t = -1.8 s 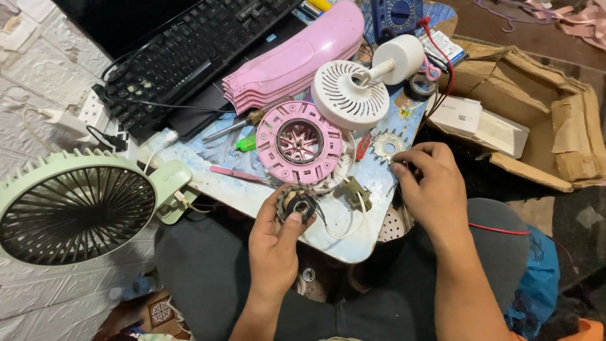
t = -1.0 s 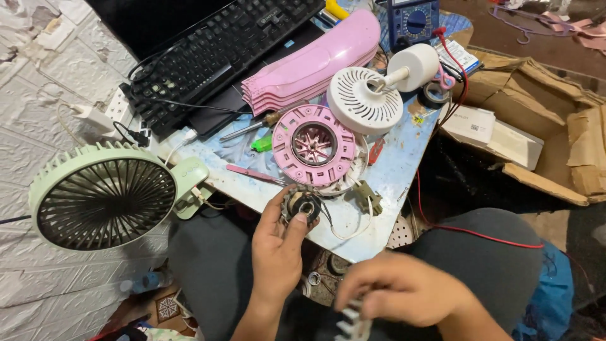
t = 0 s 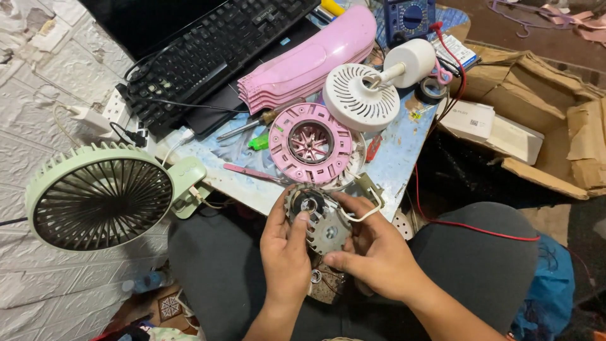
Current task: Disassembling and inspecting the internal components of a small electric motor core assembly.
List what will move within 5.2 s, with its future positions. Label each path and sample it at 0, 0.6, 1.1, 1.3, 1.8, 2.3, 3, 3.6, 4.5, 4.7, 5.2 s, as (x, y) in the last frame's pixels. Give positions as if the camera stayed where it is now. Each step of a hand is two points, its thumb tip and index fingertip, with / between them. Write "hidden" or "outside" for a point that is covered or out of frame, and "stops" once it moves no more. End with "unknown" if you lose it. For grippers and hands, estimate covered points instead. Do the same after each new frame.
toothed metal stator plate: (329, 231) (330, 224) (323, 224) (324, 221) (324, 222) (322, 222) stops
round motor stator coil core: (306, 204) (309, 205) (308, 204) (306, 204) (306, 207) (312, 211) (319, 213) stops
left hand: (303, 213)/(295, 189) (305, 213)/(297, 188) (298, 217)/(298, 190) (296, 219)/(296, 191) (299, 223)/(295, 193) (299, 227)/(301, 194) (316, 234)/(308, 198) (316, 229)/(307, 199) stops
right hand: (324, 255)/(331, 192) (337, 232)/(345, 206) (342, 222)/(339, 206) (343, 222)/(341, 202) (344, 219)/(343, 202) (343, 220)/(341, 201) (343, 218)/(346, 200) (342, 221)/(348, 205) (342, 220)/(348, 207) (343, 220)/(347, 207) (339, 224)/(347, 205)

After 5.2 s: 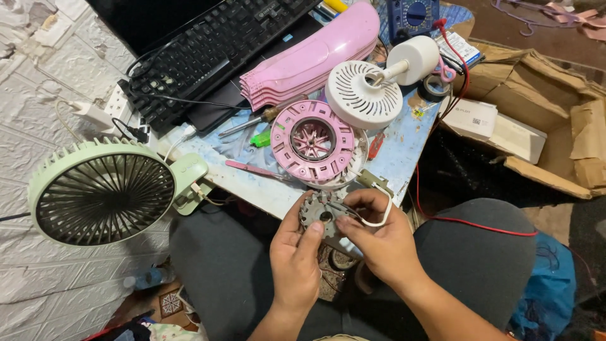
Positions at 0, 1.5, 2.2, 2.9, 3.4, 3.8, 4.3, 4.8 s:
toothed metal stator plate: (323, 215) (330, 213) (329, 217) (316, 216) (303, 208) (306, 209) (303, 211) (266, 198)
round motor stator coil core: (320, 211) (327, 209) (326, 213) (313, 213) (300, 207) (303, 208) (300, 209) (264, 196)
olive-green motor shaft with wires: (372, 180) (372, 180) (372, 180) (372, 180) (372, 180) (372, 180) (360, 195) (362, 193)
left hand: (318, 222)/(312, 193) (324, 220)/(321, 200) (329, 224)/(322, 205) (313, 222)/(305, 199) (299, 215)/(289, 192) (302, 217)/(292, 193) (298, 217)/(288, 194) (262, 206)/(244, 181)
right hand: (340, 221)/(349, 202) (339, 225)/(349, 201) (341, 221)/(354, 204) (337, 230)/(333, 201) (430, 181)/(421, 178) (392, 207)/(368, 175) (360, 222)/(356, 179) (358, 201)/(355, 181)

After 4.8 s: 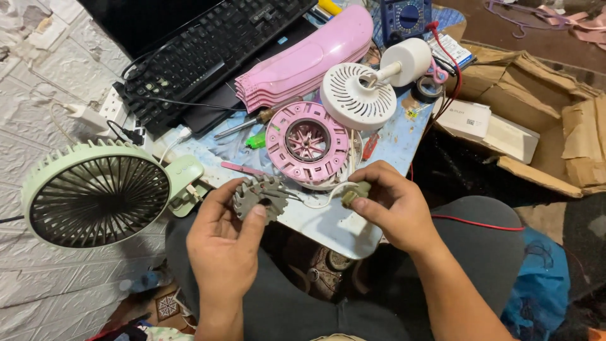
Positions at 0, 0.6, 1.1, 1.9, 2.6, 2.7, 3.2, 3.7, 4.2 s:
toothed metal stator plate: (262, 199) (263, 195) (246, 189) (228, 197) (247, 183) (245, 181) (246, 177) (260, 173) (264, 163)
round motor stator coil core: (259, 197) (260, 193) (244, 188) (225, 194) (244, 181) (242, 179) (242, 173) (254, 169) (258, 159)
olive-green motor shaft with wires: (355, 193) (361, 189) (351, 195) (326, 190) (332, 186) (337, 183) (330, 190) (318, 194) (333, 195)
left hand: (258, 208)/(240, 182) (260, 202)/(246, 173) (244, 195)/(229, 169) (226, 204)/(207, 181) (246, 188)/(227, 164) (244, 186)/(224, 161) (243, 184)/(225, 158) (254, 180)/(237, 154) (259, 171)/(243, 144)
right hand: (354, 201)/(350, 182) (373, 184)/(346, 181) (365, 202)/(348, 174) (351, 189)/(354, 172) (351, 189)/(351, 167) (354, 188)/(356, 167) (345, 185)/(349, 171) (334, 197)/(335, 180) (344, 188)/(324, 174)

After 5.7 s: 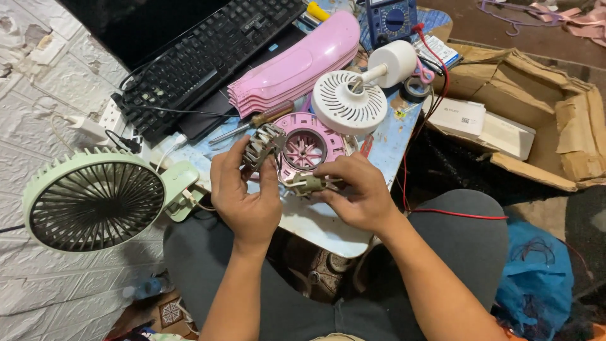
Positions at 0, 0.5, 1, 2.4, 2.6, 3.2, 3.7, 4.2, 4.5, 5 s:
toothed metal stator plate: (269, 149) (277, 146) (270, 149) (278, 160) (277, 164) (272, 166) (282, 167) (285, 168) (291, 171) (296, 172)
round motor stator coil core: (262, 146) (271, 142) (264, 146) (273, 157) (271, 162) (267, 163) (276, 164) (279, 165) (284, 168) (288, 169)
olive-green motor shaft with wires: (312, 184) (318, 177) (314, 170) (302, 185) (298, 183) (302, 178) (304, 177) (306, 179) (309, 180) (314, 182)
left hand: (262, 158)/(244, 139) (274, 154)/(255, 137) (267, 158)/(245, 142) (273, 168)/(262, 153) (274, 173)/(258, 156) (271, 177)/(248, 162) (279, 181)/(254, 162) (283, 181)/(263, 160) (285, 184)/(267, 165) (288, 189)/(270, 166)
right hand: (315, 190)/(314, 174) (326, 186)/(330, 173) (317, 181)/(321, 160) (302, 200)/(307, 174) (308, 192)/(308, 176) (313, 192)/(310, 177) (316, 193)/(312, 180) (314, 195)/(314, 184) (316, 193)/(315, 182) (317, 195)/(320, 185)

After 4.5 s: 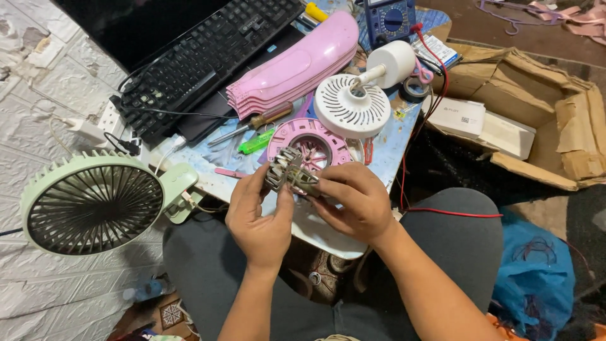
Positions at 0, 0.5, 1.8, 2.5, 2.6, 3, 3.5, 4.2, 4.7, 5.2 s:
toothed metal stator plate: (289, 171) (293, 173) (299, 175) (301, 177) (302, 178) (301, 181) (303, 185) (304, 187) (321, 182) (345, 179)
round motor stator coil core: (282, 169) (286, 170) (292, 174) (293, 177) (294, 179) (294, 181) (296, 185) (299, 187) (314, 184) (340, 182)
olive-green motor shaft with wires: (307, 181) (311, 183) (316, 180) (318, 180) (319, 180) (319, 181) (321, 185) (324, 185) (341, 177) hidden
left hand: (283, 185)/(265, 166) (286, 189)/(268, 167) (278, 192)/(275, 166) (295, 201)/(282, 166) (298, 201)/(283, 166) (296, 206)/(285, 159) (308, 212)/(292, 159) (308, 220)/(292, 164) (329, 219)/(291, 149) (363, 214)/(333, 154)
right hand: (314, 193)/(312, 183) (314, 196)/(318, 186) (318, 190)/(328, 177) (321, 189)/(331, 173) (322, 189)/(332, 173) (321, 191)/(330, 173) (324, 193)/(329, 177) (327, 193)/(333, 173) (339, 186)/(342, 166) (350, 179)/(348, 158)

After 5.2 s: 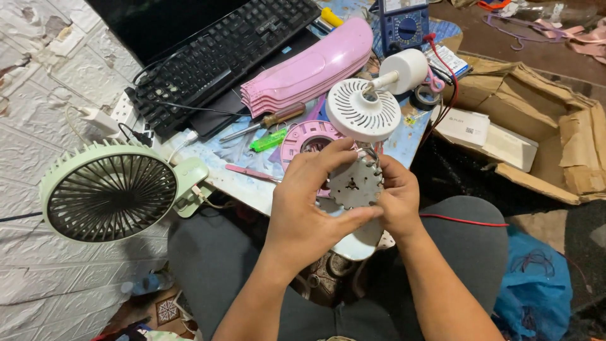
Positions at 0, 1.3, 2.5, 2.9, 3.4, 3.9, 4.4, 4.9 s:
toothed metal stator plate: (361, 180) (362, 177) (326, 175) (336, 173) (335, 175) (327, 174) (339, 183) (349, 188)
round motor stator coil core: (355, 182) (356, 179) (320, 174) (329, 171) (329, 172) (321, 172) (335, 181) (345, 186)
left hand: (380, 213)/(355, 154) (379, 208)/(356, 153) (329, 197)/(320, 141) (341, 187)/(335, 139) (338, 185)/(327, 145) (330, 187)/(319, 149) (339, 201)/(334, 159) (350, 205)/(346, 161)
right hand: (363, 180)/(361, 160) (369, 181)/(363, 155) (341, 191)/(350, 172) (343, 196)/(365, 180) (340, 205)/(361, 193) (356, 205)/(363, 176) (352, 191)/(351, 189) (362, 187)/(359, 192)

